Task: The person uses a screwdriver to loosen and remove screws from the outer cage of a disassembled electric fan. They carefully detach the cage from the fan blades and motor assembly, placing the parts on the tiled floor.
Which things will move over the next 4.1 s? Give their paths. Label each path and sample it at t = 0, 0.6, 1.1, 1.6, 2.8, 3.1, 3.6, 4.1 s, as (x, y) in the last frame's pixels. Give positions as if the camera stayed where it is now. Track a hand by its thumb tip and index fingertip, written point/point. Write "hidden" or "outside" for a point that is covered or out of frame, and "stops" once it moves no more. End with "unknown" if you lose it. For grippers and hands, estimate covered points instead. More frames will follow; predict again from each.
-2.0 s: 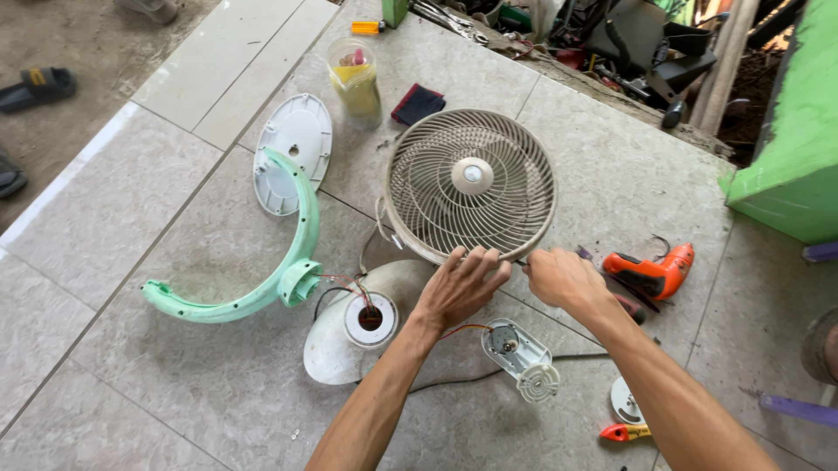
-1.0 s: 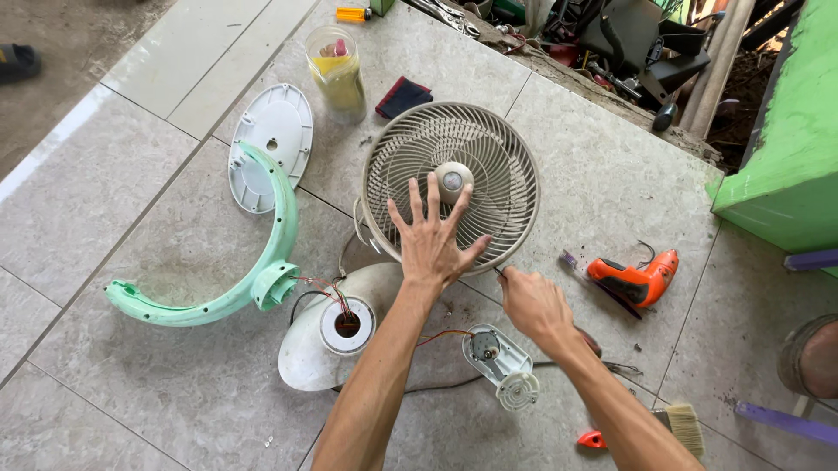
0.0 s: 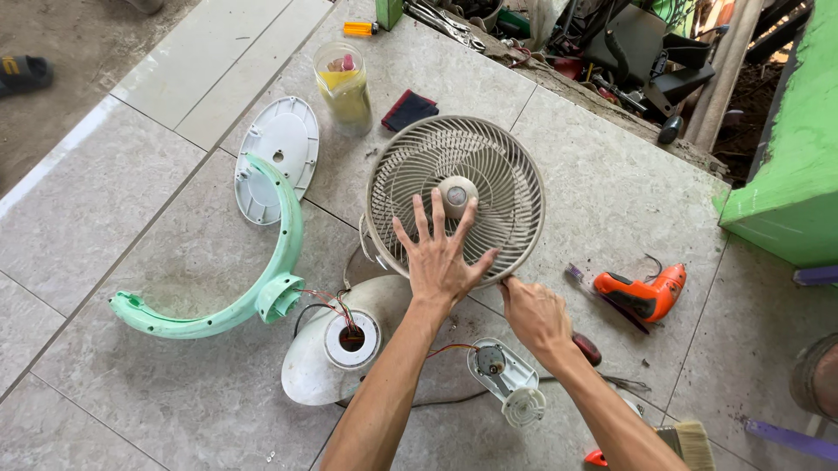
beige fan head with round cage: (454, 201) (457, 201) (459, 201) (467, 207) (473, 199) (467, 200) (466, 195) (468, 191)
screwdriver with dark red and black handle: (555, 326) (538, 308) (528, 310) (556, 303) (567, 318) (570, 317) (582, 303) (576, 295)
left hand: (498, 254)/(474, 198) (499, 248)/(475, 193) (489, 236)/(466, 192) (443, 291)/(459, 238) (498, 289)/(516, 235) (501, 285)/(512, 233) (473, 290)/(489, 227) (488, 286)/(498, 225)
right hand: (500, 286)/(510, 291) (504, 286)/(506, 286) (497, 284)/(495, 292) (524, 278)/(525, 288) (530, 294)/(529, 296) (524, 290)/(524, 298) (531, 277)/(539, 284) (518, 271)/(529, 280)

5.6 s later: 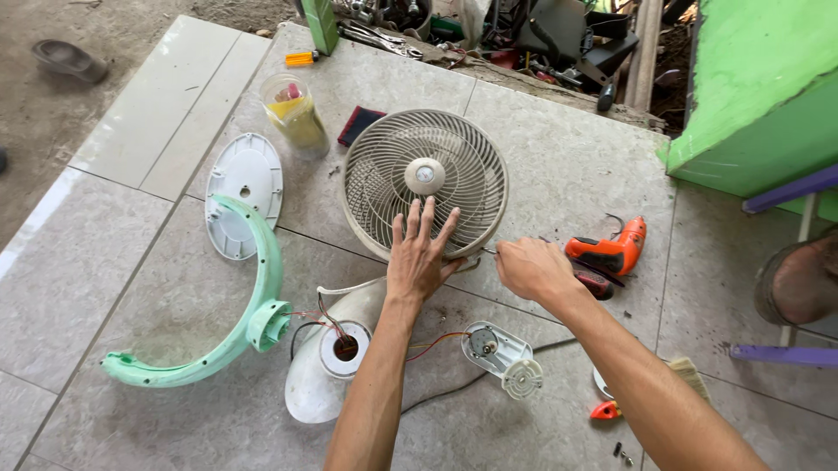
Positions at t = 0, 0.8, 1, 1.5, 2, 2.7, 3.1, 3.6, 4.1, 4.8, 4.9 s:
screwdriver with dark red and black handle: (553, 271) (544, 262) (545, 261) (542, 256) (554, 252) (543, 243) (544, 258) (530, 259) (548, 265) (541, 292) (511, 294)
left hand: (463, 265)/(457, 207) (461, 269)/(444, 201) (464, 266)/(444, 201) (460, 269)/(445, 205) (463, 265)/(442, 199) (465, 264)/(441, 198) (468, 260)/(439, 196) (468, 262)/(442, 197) (446, 270)/(438, 216) (435, 286)/(432, 236) (451, 282)/(444, 248)
right hand: (500, 257)/(510, 261) (510, 255)/(512, 262) (510, 254)/(512, 261) (509, 252)/(510, 258) (506, 247)/(506, 252) (501, 240)/(498, 240) (496, 244)/(507, 246) (498, 246)/(506, 248) (502, 252)/(509, 255) (505, 262)/(507, 274) (490, 260)/(493, 273)

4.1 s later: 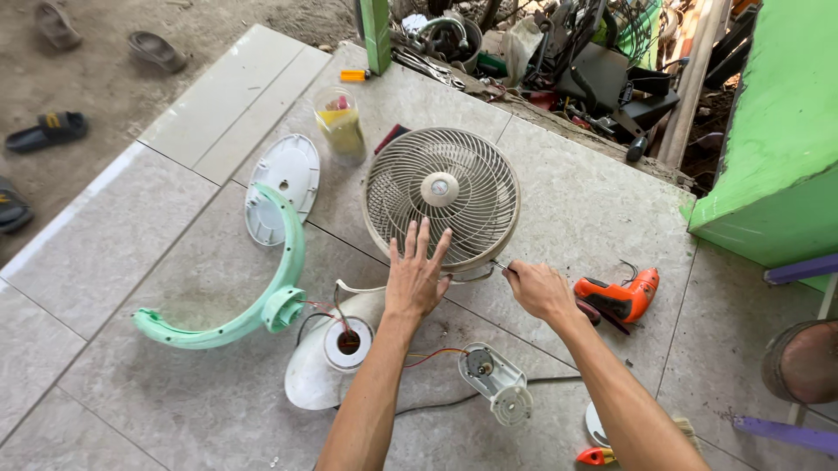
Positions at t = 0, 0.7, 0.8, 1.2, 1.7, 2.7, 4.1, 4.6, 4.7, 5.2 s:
screwdriver with dark red and black handle: (549, 292) (537, 316) (506, 311) (485, 310) (527, 304) (520, 290) (503, 320) (513, 318) (518, 316) (429, 279)
left hand: (450, 280)/(450, 227) (437, 293)/(441, 246) (451, 291)/(449, 258) (446, 289)/(441, 277) (448, 281)/(437, 222) (461, 279)/(443, 216) (459, 280)/(438, 215) (466, 284)/(453, 221) (464, 285)/(451, 222) (437, 275)/(432, 261)
right hand: (505, 272)/(513, 277) (506, 280)/(507, 293) (491, 275)/(493, 289) (463, 269)/(469, 280) (479, 289)/(487, 292) (481, 281)/(483, 283) (481, 272)/(485, 301) (482, 293)/(490, 310) (490, 293)/(497, 312) (435, 249)/(436, 257)

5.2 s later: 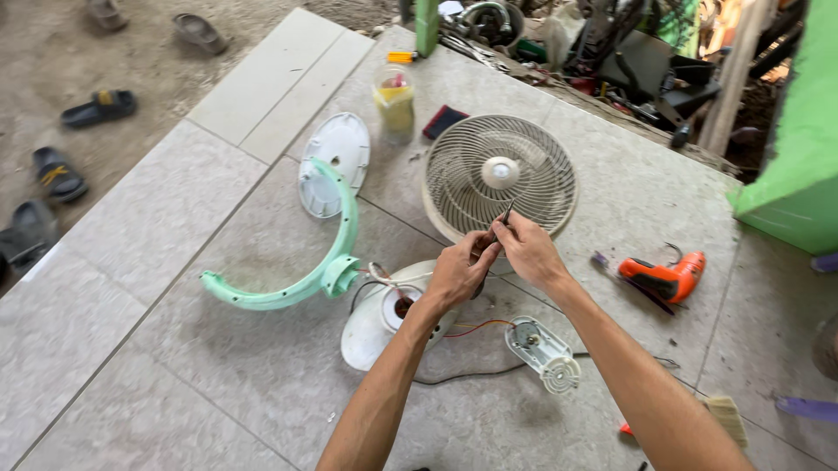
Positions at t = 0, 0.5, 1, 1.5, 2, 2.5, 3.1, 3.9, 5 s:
screwdriver with dark red and black handle: (490, 251) (416, 238) (401, 257) (415, 268) (418, 266) (416, 265) (431, 269) (439, 265) (427, 261)
left hand: (499, 247)/(491, 235) (427, 242)/(418, 244) (408, 264)/(396, 262) (422, 276)/(411, 269) (406, 276)/(406, 258) (423, 274)/(408, 269) (437, 278)/(425, 271) (447, 272)/(434, 264) (437, 269)/(425, 262)
right hand: (498, 222)/(496, 231) (434, 223)/(436, 229) (501, 263)/(472, 224) (471, 250)/(461, 213) (469, 247)/(461, 211) (471, 248)/(465, 226) (487, 255)/(482, 224) (479, 245)/(478, 221) (472, 242)/(472, 219)

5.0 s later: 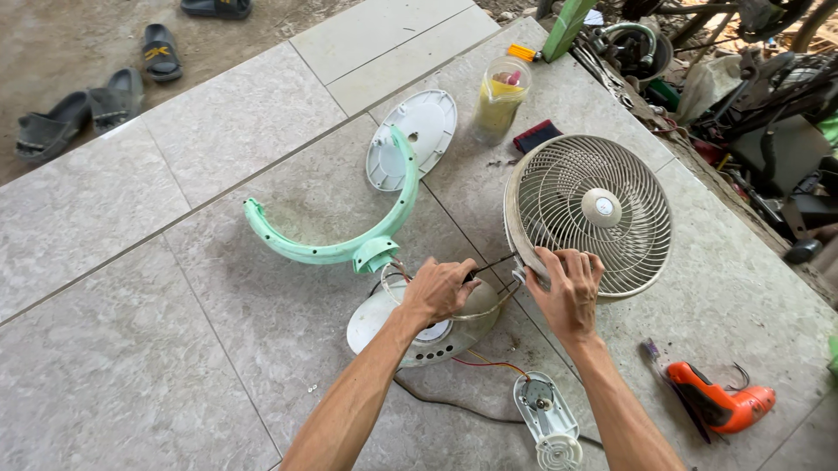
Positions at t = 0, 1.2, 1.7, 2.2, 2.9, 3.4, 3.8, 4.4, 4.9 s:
beige fan head with round cage: (588, 217) (607, 229) (606, 237) (602, 236) (591, 240) (593, 239) (596, 236) (602, 233) (607, 236)
screwdriver with dark red and black handle: (473, 272) (524, 286) (526, 293) (526, 298) (502, 297) (500, 286) (520, 288) (519, 289) (529, 286)
left hand: (480, 285)/(471, 272) (526, 294)/(521, 289) (526, 297)/(515, 291) (530, 309)/(519, 305) (505, 301)/(505, 306) (508, 298)/(498, 293) (525, 293)/(527, 288) (535, 285)/(530, 286) (545, 285)/(532, 285)
right hand: (527, 272)/(538, 250) (572, 284)/(608, 262) (580, 303)/(602, 271) (580, 285)/(592, 237) (549, 277)/(561, 235) (549, 285)/(555, 235) (574, 300)/(587, 242) (556, 294)/(586, 257) (563, 285)/(588, 273)

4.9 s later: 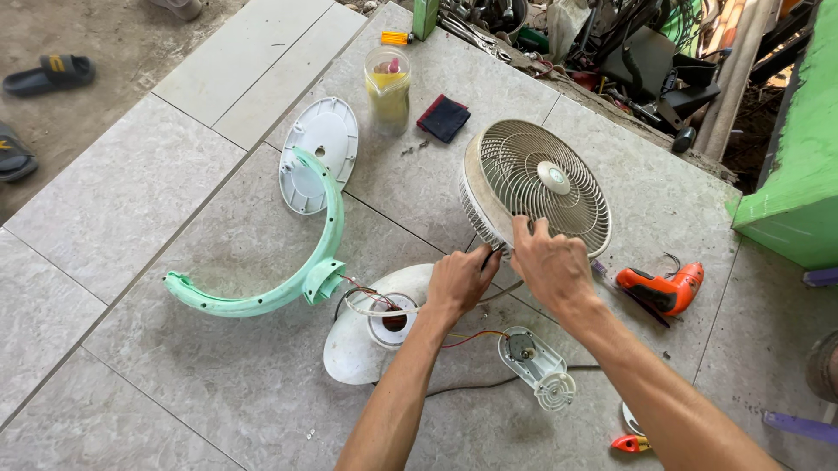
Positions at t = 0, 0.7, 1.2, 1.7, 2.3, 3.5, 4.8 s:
beige fan head with round cage: (536, 194) (531, 195) (526, 209) (527, 200) (534, 196) (524, 203) (555, 235)
screwdriver with dark red and black handle: (484, 262) (467, 271) (408, 256) (479, 274) (496, 271) (436, 272) (450, 281)
left hand: (498, 256)/(487, 260) (472, 273)/(457, 279) (419, 257)/(407, 250) (494, 278)/(480, 269) (492, 263)/(488, 263) (448, 277)/(446, 264) (462, 290)/(435, 286)
right hand: (514, 251)/(531, 232) (514, 253)/(530, 230) (507, 289)/(520, 262) (509, 275)/(521, 245) (518, 257)/(511, 211) (482, 277)/(489, 227) (523, 265)/(493, 262)

